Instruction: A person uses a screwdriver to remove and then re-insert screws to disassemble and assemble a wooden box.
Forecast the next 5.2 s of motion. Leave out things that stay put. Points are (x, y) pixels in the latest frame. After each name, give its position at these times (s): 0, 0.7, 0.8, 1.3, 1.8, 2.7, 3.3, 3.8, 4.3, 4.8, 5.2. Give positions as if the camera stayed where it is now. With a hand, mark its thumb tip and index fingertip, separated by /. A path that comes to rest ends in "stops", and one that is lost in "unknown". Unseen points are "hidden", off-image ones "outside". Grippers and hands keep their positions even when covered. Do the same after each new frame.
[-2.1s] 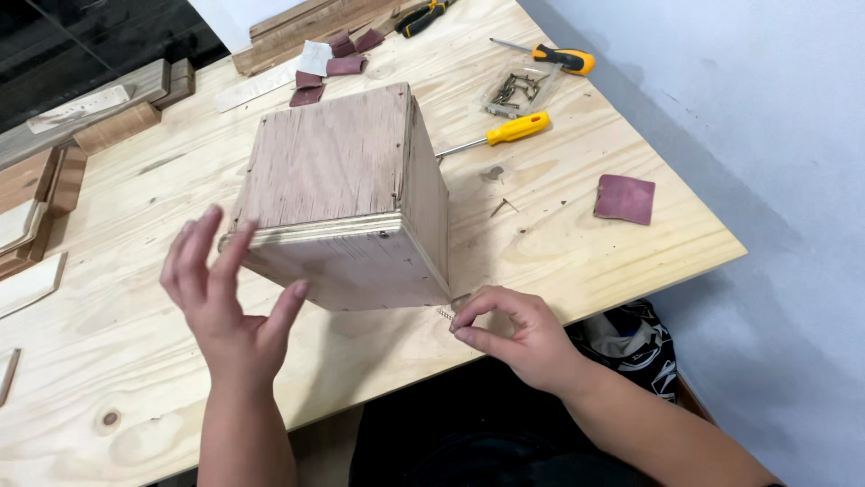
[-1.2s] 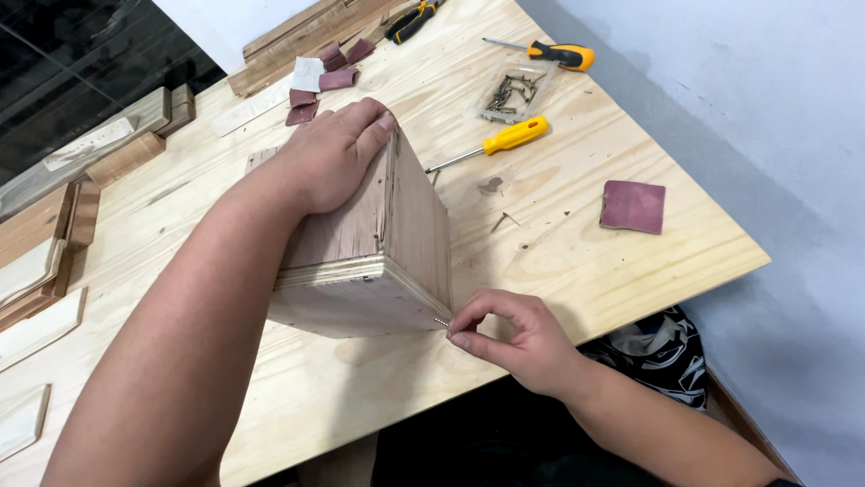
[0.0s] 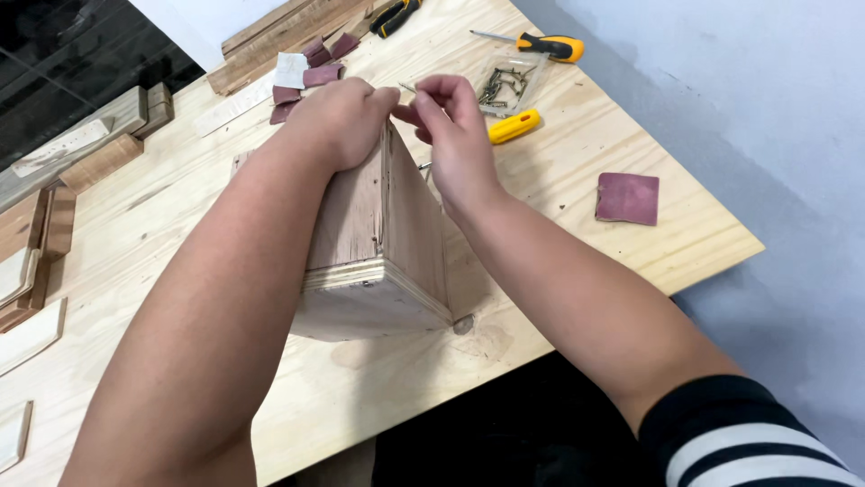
plywood box: (358, 241) (356, 236) (354, 236) (362, 234) (349, 247) (351, 245) (332, 248) (343, 257) (358, 254) (365, 247) (368, 245)
yellow-handled screwdriver: (503, 131) (503, 131) (503, 131) (503, 131) (503, 131) (503, 131) (482, 145) (498, 156) (530, 319) (517, 322) (512, 330)
metal screw: (407, 89) (419, 182) (421, 198) (433, 295) (405, 329) (409, 322) (368, 297) stops
left hand: (388, 89)/(373, 120) (383, 98)/(367, 112) (381, 102)/(366, 117) (373, 117)/(364, 127) (339, 124)/(333, 111) (361, 116)/(298, 98) (306, 123)/(316, 112) (282, 140)/(273, 124) (319, 126)/(314, 118) (316, 124)/(322, 108) (315, 122)/(320, 114)
right hand: (420, 96)/(422, 90) (398, 95)/(397, 91) (395, 95)/(397, 91) (451, 291)/(447, 286) (417, 338)/(416, 332) (414, 328)/(421, 312) (500, 157)/(486, 128) (516, 156)/(504, 148) (543, 347)/(536, 321) (531, 344)/(513, 326) (527, 352)/(503, 335)

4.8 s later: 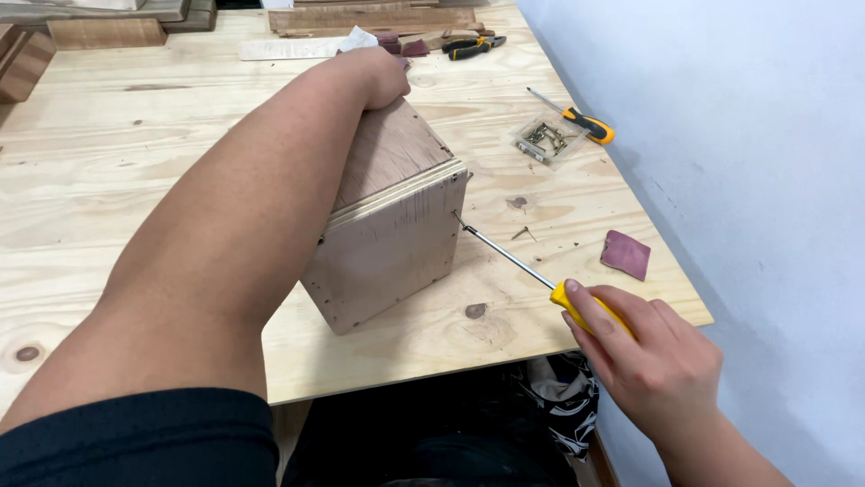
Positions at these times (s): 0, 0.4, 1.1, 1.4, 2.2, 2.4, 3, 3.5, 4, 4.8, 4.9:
plywood box: (381, 214) (384, 213) (386, 213) (389, 212) (407, 210) (408, 209) (407, 208) (406, 207) (406, 208) (381, 186) (381, 186)
yellow-handled screwdriver: (560, 292) (560, 294) (557, 292) (555, 295) (582, 286) (582, 287) (577, 295) (575, 296) (576, 296) (574, 303) (572, 303)
left hand: (401, 86)/(403, 77) (401, 84)/(399, 81) (392, 84)/(386, 93) (392, 80)/(385, 82) (412, 76)/(410, 81) (415, 77)/(414, 78) (414, 79)/(418, 81) (415, 77)/(429, 67) (416, 74)/(418, 74) (538, 265)/(528, 277) (532, 266)/(521, 279)
right hand: (575, 308)/(573, 285) (581, 307)/(571, 286) (577, 299)/(567, 286) (604, 303)/(563, 292) (602, 305)/(599, 281) (599, 306)/(600, 284) (597, 317)/(612, 287) (583, 324)/(600, 295) (582, 318)/(595, 300) (573, 338)/(608, 312) (572, 354)/(598, 312)

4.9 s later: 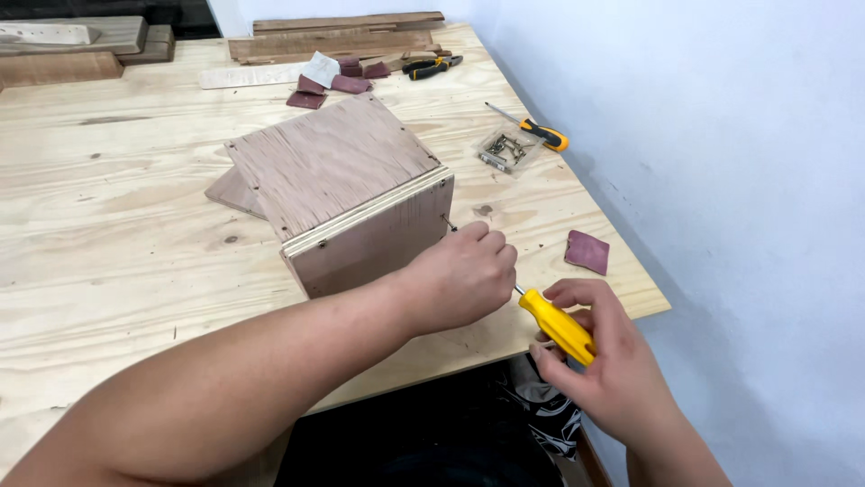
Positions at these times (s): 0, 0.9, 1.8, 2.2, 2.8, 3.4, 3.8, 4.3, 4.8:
plywood box: (349, 200) (349, 200) (349, 200) (349, 200) (349, 200) (349, 200) (349, 200) (349, 200) (327, 194)
yellow-handled screwdriver: (532, 302) (527, 302) (527, 296) (524, 297) (526, 282) (526, 271) (517, 266) (515, 257) (519, 258)
left hand: (494, 270)/(485, 284) (522, 292)/(531, 297) (533, 294)/(538, 290) (535, 284)/(517, 301) (527, 297)/(511, 299) (536, 274)/(539, 284) (528, 272)/(524, 276) (516, 291)/(496, 308) (382, 204)/(383, 161)
right hand: (536, 350)/(556, 307) (573, 329)/(533, 352) (558, 346)/(574, 327) (554, 346)/(561, 327) (570, 321)/(573, 326) (560, 324)/(579, 296) (568, 283)/(560, 338) (544, 295)/(559, 272) (552, 285)/(553, 280)

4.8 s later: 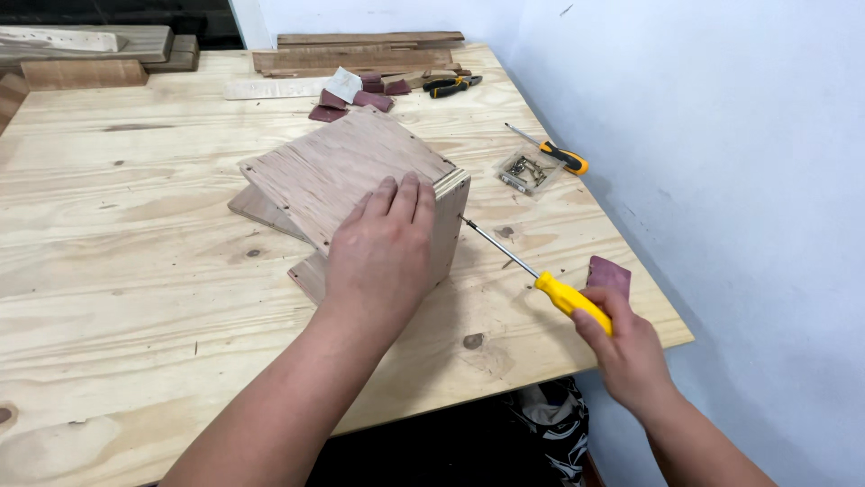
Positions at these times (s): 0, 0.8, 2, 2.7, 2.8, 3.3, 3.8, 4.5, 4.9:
plywood box: (362, 214) (356, 215) (361, 214) (360, 216) (362, 213) (363, 212) (354, 207) (380, 220) (456, 247)
yellow-handled screwdriver: (546, 283) (536, 289) (545, 277) (550, 265) (549, 266) (549, 264) (537, 258) (549, 261) (558, 281)
left hand: (419, 227)/(422, 184) (418, 232)/(424, 190) (417, 230)/(425, 188) (419, 227)/(426, 188) (421, 224)/(426, 184) (421, 229)/(427, 186) (429, 223)/(435, 185) (438, 303)/(428, 280) (514, 337)/(513, 282)
right hand: (580, 312)/(580, 306) (550, 304)/(535, 296) (548, 303)/(559, 273) (558, 279)/(561, 250) (546, 279)/(561, 253) (556, 282)/(562, 256) (547, 287)/(551, 259) (554, 291)/(566, 266) (582, 268)/(583, 261)

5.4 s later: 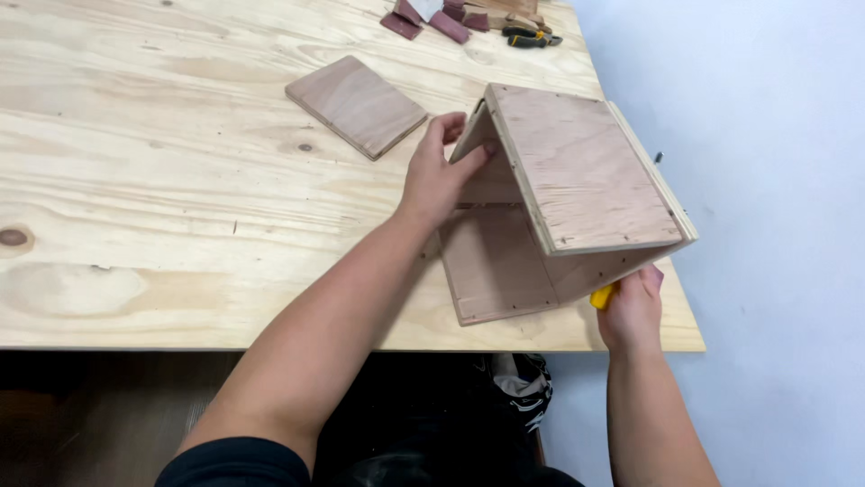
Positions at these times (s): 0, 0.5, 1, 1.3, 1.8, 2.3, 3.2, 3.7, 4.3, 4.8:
plywood box: (557, 203) (497, 206) (515, 196) (506, 203) (514, 186) (486, 182) stops
yellow-handled screwdriver: (605, 291) (574, 125) (598, 131) (573, 188) (518, 309) (626, 274) (643, 262) (648, 258) (645, 263) (627, 269)
left hand: (496, 147)/(464, 117) (473, 162)/(469, 145) (483, 123)/(475, 105) (432, 119)/(421, 70) (507, 89)/(496, 68) (571, 197)/(586, 124) (567, 188)/(572, 141) (570, 188)/(574, 142) (575, 188)/(576, 140) (577, 186)/(583, 137)
right hand: (630, 256)/(616, 253) (615, 279)/(613, 268) (586, 280)/(596, 259) (566, 274)/(579, 245) (517, 316)/(506, 276) (633, 291)/(619, 276) (649, 273)/(658, 265) (656, 268)/(664, 257) (650, 275)/(662, 267) (646, 268)/(631, 283)

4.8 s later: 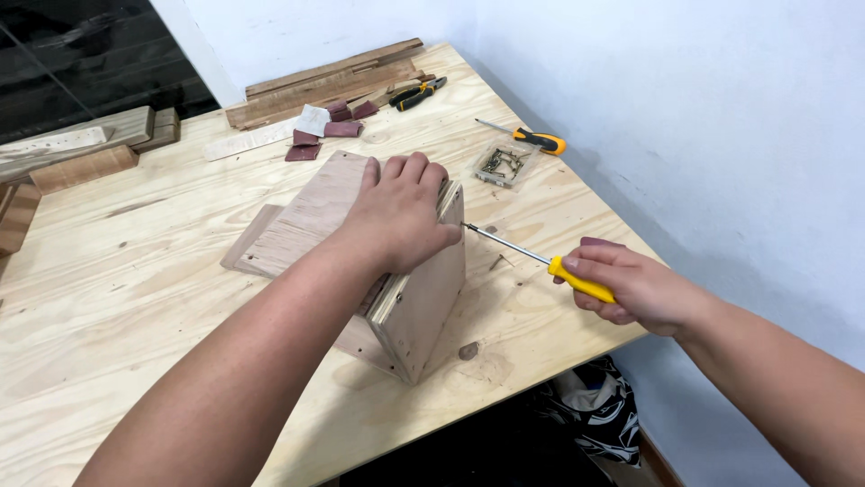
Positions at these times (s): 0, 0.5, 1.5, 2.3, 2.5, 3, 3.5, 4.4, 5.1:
yellow-handled screwdriver: (554, 266) (557, 254) (545, 249) (548, 238) (545, 245) (549, 236) (551, 234) (546, 241) (541, 242)
right hand: (570, 258)/(565, 278) (563, 267)/(575, 244) (549, 242)/(551, 261) (556, 251)/(554, 219) (549, 232)/(555, 259) (557, 250)/(561, 224) (568, 254)/(561, 223) (551, 234)/(551, 256) (542, 241)/(545, 269)

